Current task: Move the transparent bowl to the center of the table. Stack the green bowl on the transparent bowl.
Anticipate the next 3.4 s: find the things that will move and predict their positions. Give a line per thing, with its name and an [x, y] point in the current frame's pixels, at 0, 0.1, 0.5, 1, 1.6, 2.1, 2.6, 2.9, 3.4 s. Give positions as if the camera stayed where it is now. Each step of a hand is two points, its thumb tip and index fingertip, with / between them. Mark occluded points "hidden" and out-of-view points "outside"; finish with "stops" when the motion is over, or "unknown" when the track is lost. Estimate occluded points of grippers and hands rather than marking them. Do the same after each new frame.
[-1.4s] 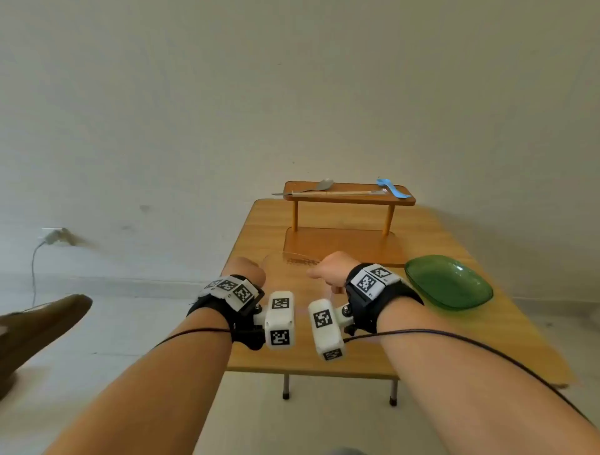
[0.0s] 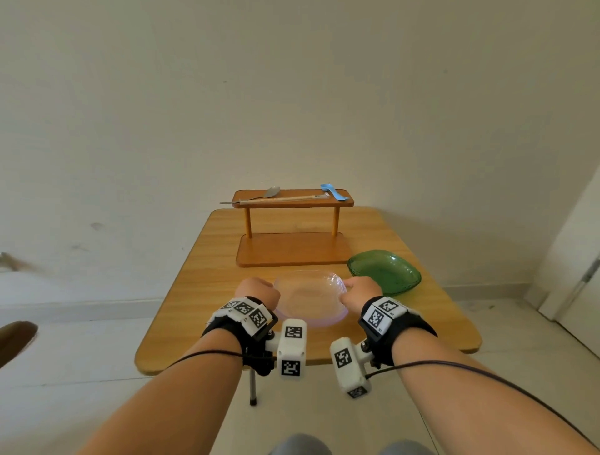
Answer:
transparent bowl: [310, 298] [308, 295] [297, 280] [301, 287] [301, 287] [301, 287] [301, 287] [291, 296] [289, 258]
green bowl: [384, 272] [384, 272] [384, 272] [383, 271] [379, 255] [305, 267] [296, 280] [293, 273] [291, 245]
left hand: [271, 293]/[281, 297] [268, 289]/[280, 292] [259, 275]/[267, 281] [359, 262]/[363, 269] [355, 256]/[363, 262] [273, 271]/[274, 253] [260, 290]/[259, 262] [259, 283]/[257, 259] [264, 248]/[260, 236]
right hand: [348, 296]/[339, 293] [344, 294]/[336, 292] [328, 277]/[332, 270] [409, 265]/[408, 252] [420, 256]/[408, 249] [343, 268]/[337, 273] [333, 284]/[325, 288] [327, 280]/[314, 281] [319, 246]/[314, 245]

